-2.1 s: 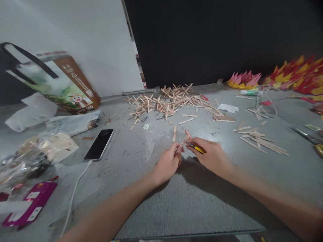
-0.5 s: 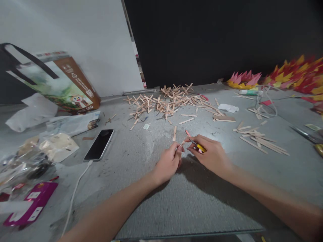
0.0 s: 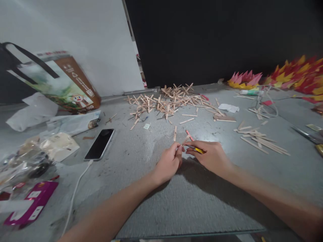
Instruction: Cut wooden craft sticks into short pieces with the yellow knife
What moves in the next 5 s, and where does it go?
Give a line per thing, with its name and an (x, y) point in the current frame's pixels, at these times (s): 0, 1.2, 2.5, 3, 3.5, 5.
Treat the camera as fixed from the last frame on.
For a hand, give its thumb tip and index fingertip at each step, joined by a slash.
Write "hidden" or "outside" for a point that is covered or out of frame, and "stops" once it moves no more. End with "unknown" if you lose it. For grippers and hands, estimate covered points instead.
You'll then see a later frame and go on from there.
yellow utility knife: (198, 150) (198, 150) (191, 147) (188, 147) (189, 147) (189, 151)
wooden craft stick: (181, 145) (182, 146) (180, 137) (176, 136) stops
left hand: (183, 147)/(183, 155) (182, 149)/(184, 155) (180, 142)/(180, 148) (174, 140)/(170, 150) (174, 140)/(171, 150) (178, 142)/(178, 151)
right hand: (189, 149)/(183, 146) (188, 148)/(186, 140) (190, 149)/(182, 145) (190, 150)/(179, 143) (190, 151)/(179, 141) (188, 154)/(180, 144)

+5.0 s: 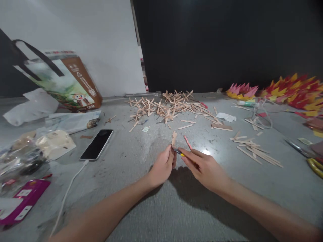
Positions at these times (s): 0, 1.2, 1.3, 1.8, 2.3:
left hand: (176, 148)/(175, 156) (172, 154)/(175, 158) (173, 153)/(175, 157) (169, 143)/(171, 151) (171, 150)/(174, 157)

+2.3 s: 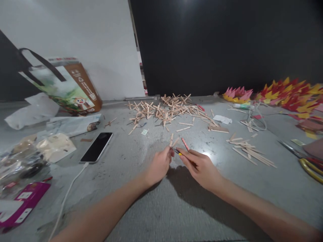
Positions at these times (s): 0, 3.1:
yellow utility knife: (185, 157) (201, 147)
wooden craft stick: (175, 143) (174, 155)
left hand: (169, 152)/(172, 159) (42, 112)/(50, 113)
right hand: (183, 158)/(176, 151) (196, 148)/(194, 142)

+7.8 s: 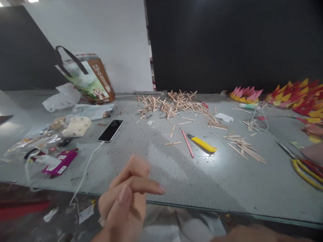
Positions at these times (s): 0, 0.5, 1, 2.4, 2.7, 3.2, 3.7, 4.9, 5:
yellow utility knife: (202, 144) (202, 144) (202, 144) (182, 141) (181, 141) (181, 140) stops
wooden craft stick: (173, 143) (173, 143) (175, 145) (175, 132) (176, 133) (176, 132) (178, 134) stops
left hand: (131, 180)/(166, 193) (161, 137)/(172, 146) (171, 146)/(170, 146) (174, 136)/(171, 144) (175, 137)/(171, 145) (174, 137)/(172, 145) (175, 138)/(171, 146) (174, 139)/(176, 144) (174, 138)/(176, 143)

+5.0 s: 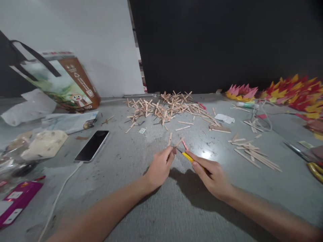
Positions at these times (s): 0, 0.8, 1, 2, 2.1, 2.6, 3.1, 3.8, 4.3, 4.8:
yellow utility knife: (189, 158) (196, 151) (198, 149) (197, 144) (197, 145) (205, 146) stops
wooden craft stick: (177, 145) (177, 142) (177, 143) (176, 146) (172, 145) (165, 146) (167, 144) (167, 145) stops
wooden craft stick: (183, 128) (183, 128) (183, 128) (183, 128) (183, 128) (181, 128) (173, 144) (171, 149) stops
left hand: (173, 150)/(176, 156) (175, 148)/(174, 151) (176, 148)/(175, 152) (174, 148)/(171, 151) (171, 145)/(167, 149) (167, 140)/(163, 143) (174, 146)/(166, 143) (175, 151)/(169, 144) (175, 155)/(172, 143) (175, 156)/(174, 144)

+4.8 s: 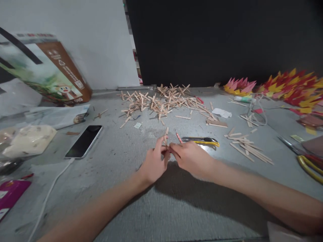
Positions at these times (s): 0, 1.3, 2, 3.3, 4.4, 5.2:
yellow utility knife: (203, 142) (203, 142) (197, 141) (186, 154) (182, 156) (182, 155)
wooden craft stick: (165, 141) (162, 138) (166, 137) (169, 152) stops
wooden craft stick: (168, 146) hidden hidden (200, 131) stops
left hand: (171, 151)/(170, 139) (169, 140)/(160, 126) (174, 146)/(165, 127) (171, 164)/(175, 146) stops
right hand: (177, 151)/(174, 154) (184, 128)/(184, 130) (198, 140)/(198, 138) (191, 158)/(182, 149) (184, 159)/(182, 157) (179, 157)/(185, 158)

